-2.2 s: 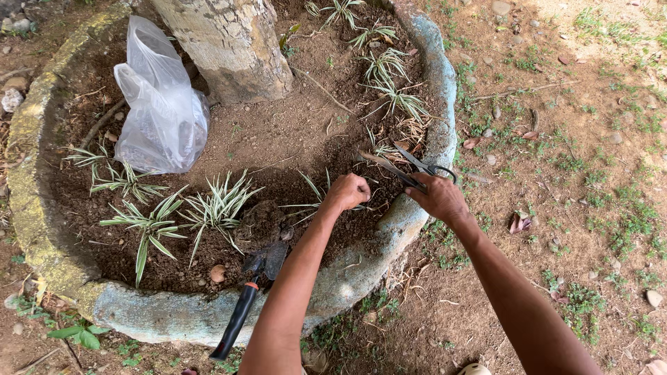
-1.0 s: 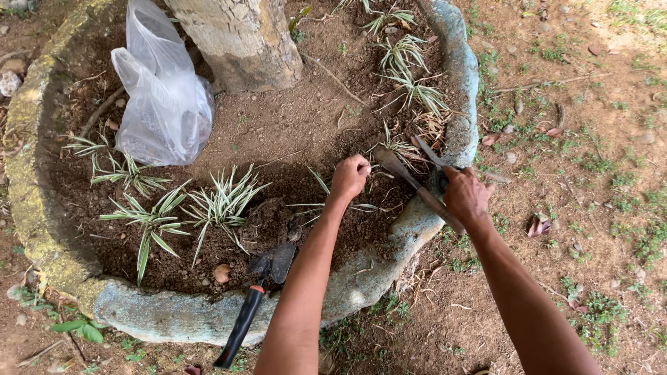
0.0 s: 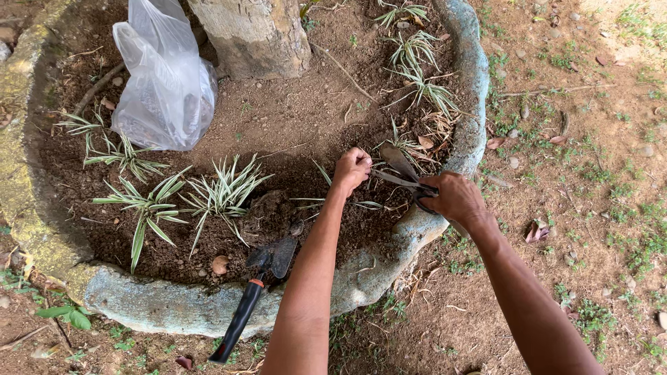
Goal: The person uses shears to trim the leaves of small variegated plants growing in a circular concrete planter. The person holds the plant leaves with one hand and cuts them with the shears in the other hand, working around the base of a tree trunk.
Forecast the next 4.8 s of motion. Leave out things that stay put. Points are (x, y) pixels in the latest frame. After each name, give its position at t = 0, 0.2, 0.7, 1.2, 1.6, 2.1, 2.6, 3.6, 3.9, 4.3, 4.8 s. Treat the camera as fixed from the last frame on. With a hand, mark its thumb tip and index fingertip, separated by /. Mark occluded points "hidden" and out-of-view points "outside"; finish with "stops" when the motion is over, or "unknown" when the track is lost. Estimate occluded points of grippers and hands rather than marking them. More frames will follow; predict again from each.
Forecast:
black-handled metal shears: (411, 185) (411, 187) (410, 188) (421, 182) (437, 165) (439, 169) (439, 169) (442, 166) (453, 170) (429, 188) (417, 192)
small wooden-handled trowel: (409, 171) (409, 171) (409, 171) (409, 171) (409, 171) (432, 194) (446, 214) (421, 212) stops
left hand: (369, 161)/(369, 160) (371, 161)/(371, 160) (373, 161)/(372, 161) (377, 152)/(376, 151) (418, 206)/(432, 202) (366, 186)/(364, 187) (363, 182)/(364, 184) (368, 175)/(371, 174) stops
right hand: (423, 203)/(424, 186) (421, 199)/(422, 183) (422, 201)/(421, 185) (432, 195)/(430, 177) (441, 181)/(439, 170) (428, 196)/(428, 188) (447, 210)/(441, 196) (455, 188)/(444, 177) (449, 199)/(458, 182) (441, 202)/(432, 187) (433, 207)/(430, 189)

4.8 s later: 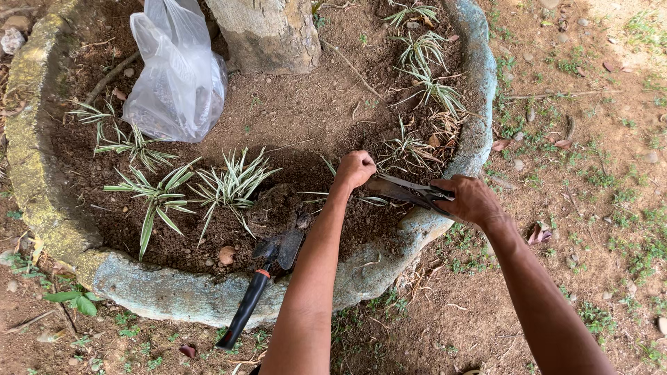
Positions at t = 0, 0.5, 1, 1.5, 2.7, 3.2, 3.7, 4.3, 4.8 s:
black-handled metal shears: (420, 189) (421, 187) (420, 188) (439, 163) (445, 165) stops
small wooden-handled trowel: (419, 201) (419, 201) (419, 201) (419, 201) (468, 218) (448, 219) (425, 207) (412, 205) (407, 202)
left hand: (371, 170)/(371, 169) (376, 172)/(377, 171) (377, 170)/(377, 169) (420, 211)/(422, 207) (402, 206)/(413, 209) (399, 191)/(398, 195) (357, 185)/(368, 184) stops
right hand: (435, 203)/(432, 186) (434, 204)/(432, 184) (433, 202)/(430, 186) (424, 203)/(436, 176) (462, 219)/(459, 205) (439, 211)/(430, 202) (433, 212)/(427, 203) (423, 210)/(418, 201) (421, 208)/(415, 199)

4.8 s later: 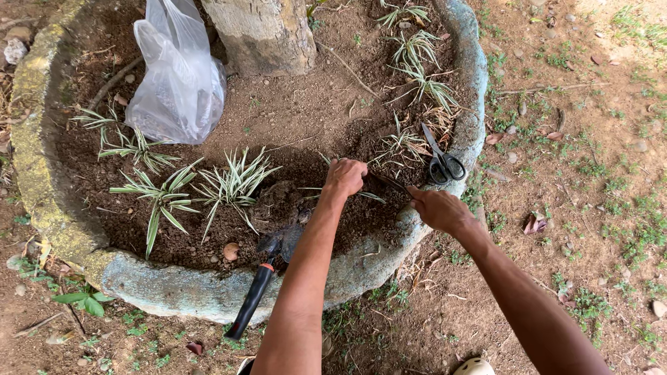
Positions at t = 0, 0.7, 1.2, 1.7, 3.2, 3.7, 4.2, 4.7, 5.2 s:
small wooden-handled trowel: (402, 189) (389, 186) (386, 187) (419, 191) (419, 179) (405, 179) (410, 176) (408, 175) (420, 189)
left hand: (355, 177)/(362, 176) (355, 174)/(360, 169) (352, 171)/(362, 165) (366, 177)/(363, 180) (371, 169)/(376, 157) (378, 172)/(373, 165) (371, 178)/(366, 163) (358, 170)/(375, 160) (355, 168)/(357, 162)
right hand: (415, 198)/(409, 191) (400, 200)/(398, 187) (400, 202)/(393, 187) (439, 198)/(422, 189) (447, 198)/(423, 178) (427, 197)/(407, 182) (432, 186)/(412, 176) (420, 186)/(416, 182) (433, 197)/(426, 192)

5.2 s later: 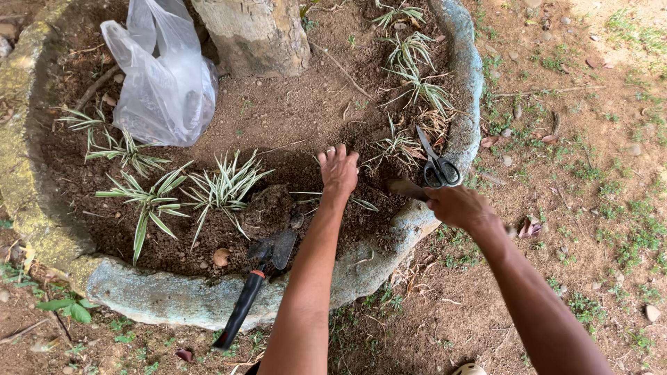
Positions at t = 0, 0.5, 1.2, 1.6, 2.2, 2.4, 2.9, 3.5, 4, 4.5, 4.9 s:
black-handled metal shears: (434, 160) (434, 160) (434, 160) (434, 160) (429, 155) (430, 157) (429, 164) (423, 134) (390, 158) (325, 184) (330, 174)
small wooden-handled trowel: (418, 193) (410, 199) (422, 188) (447, 159) (451, 142) (452, 146) (454, 153) (443, 150) (444, 168) stops
clump of soil and roots: (269, 207) (269, 207) (269, 207) (269, 207) (269, 207) (269, 207) (269, 207) (269, 207) (269, 207) (283, 208) (298, 186)
left hand: (352, 170)/(354, 164) (355, 179)/(363, 178) (362, 181)/(373, 179) (377, 177)/(385, 170) (430, 178)/(423, 171) (422, 178)/(421, 178) (408, 189)/(406, 183) (396, 157)/(396, 142) (363, 169)/(370, 162) (298, 197)/(285, 189) (305, 165)/(301, 151)
right hand: (431, 200)/(424, 195) (425, 206)/(413, 197) (438, 197)/(429, 187) (453, 186)/(452, 163) (443, 171)/(448, 155) (444, 174)/(448, 157) (442, 168)/(444, 152) (432, 151)/(418, 157) (368, 180)/(372, 165) (325, 193)/(328, 179) (320, 181)/(331, 172)

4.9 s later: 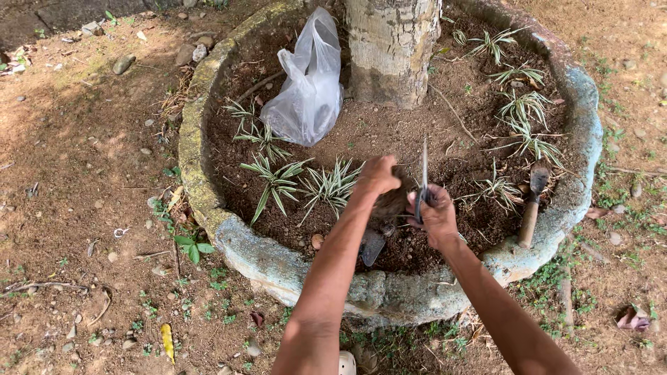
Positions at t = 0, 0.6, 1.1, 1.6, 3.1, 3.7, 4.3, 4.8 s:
black-handled metal shears: (424, 187) (500, 185) (493, 193) (489, 221) (473, 229) (469, 224) (463, 228) (474, 233)
clump of soil and roots: (392, 194) (470, 176) (460, 178) (440, 175) (444, 188) stops
left hand: (395, 184)/(395, 171) (463, 157)/(451, 142) (464, 172)/(452, 166) (446, 163)/(431, 161) (442, 171)/(428, 177) (440, 167)/(425, 174) (439, 168)/(423, 175) (434, 167)/(421, 177)
right hand: (409, 197)/(419, 193) (485, 186)/(502, 181) (483, 206)/(490, 194) (506, 224)/(496, 228) (460, 237)/(468, 237) (464, 226)/(459, 231) (450, 238)/(458, 245) (476, 225)/(460, 228)

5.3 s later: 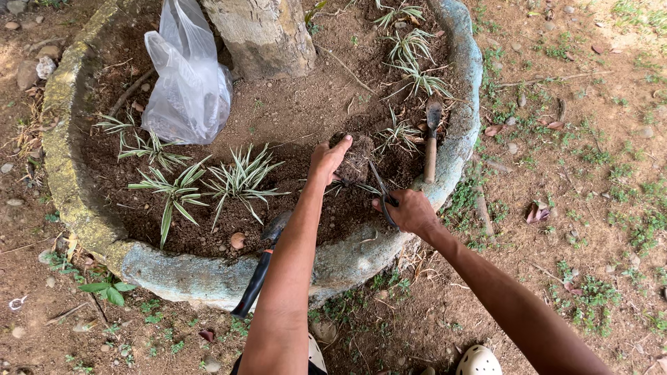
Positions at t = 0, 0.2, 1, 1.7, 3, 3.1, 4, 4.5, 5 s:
black-handled metal shears: (382, 192) (392, 192) (390, 196) (394, 193) (384, 195) (387, 197) (387, 196) (386, 195) (396, 197)
left hand: (351, 139)/(328, 146) (348, 140)/(337, 151) (345, 142)/(340, 160) (341, 137)/(329, 144) (338, 147)/(321, 155) (337, 148)/(327, 155) (331, 144)/(325, 150) (339, 145)/(340, 154) (329, 145)/(321, 154)
right hand: (374, 202)/(387, 211) (398, 185)/(384, 192) (383, 213)/(394, 209) (391, 211)/(395, 213) (377, 211)/(388, 207) (375, 206)/(385, 214) (381, 199)/(380, 200) (377, 209)/(389, 211) (392, 199)/(389, 195)

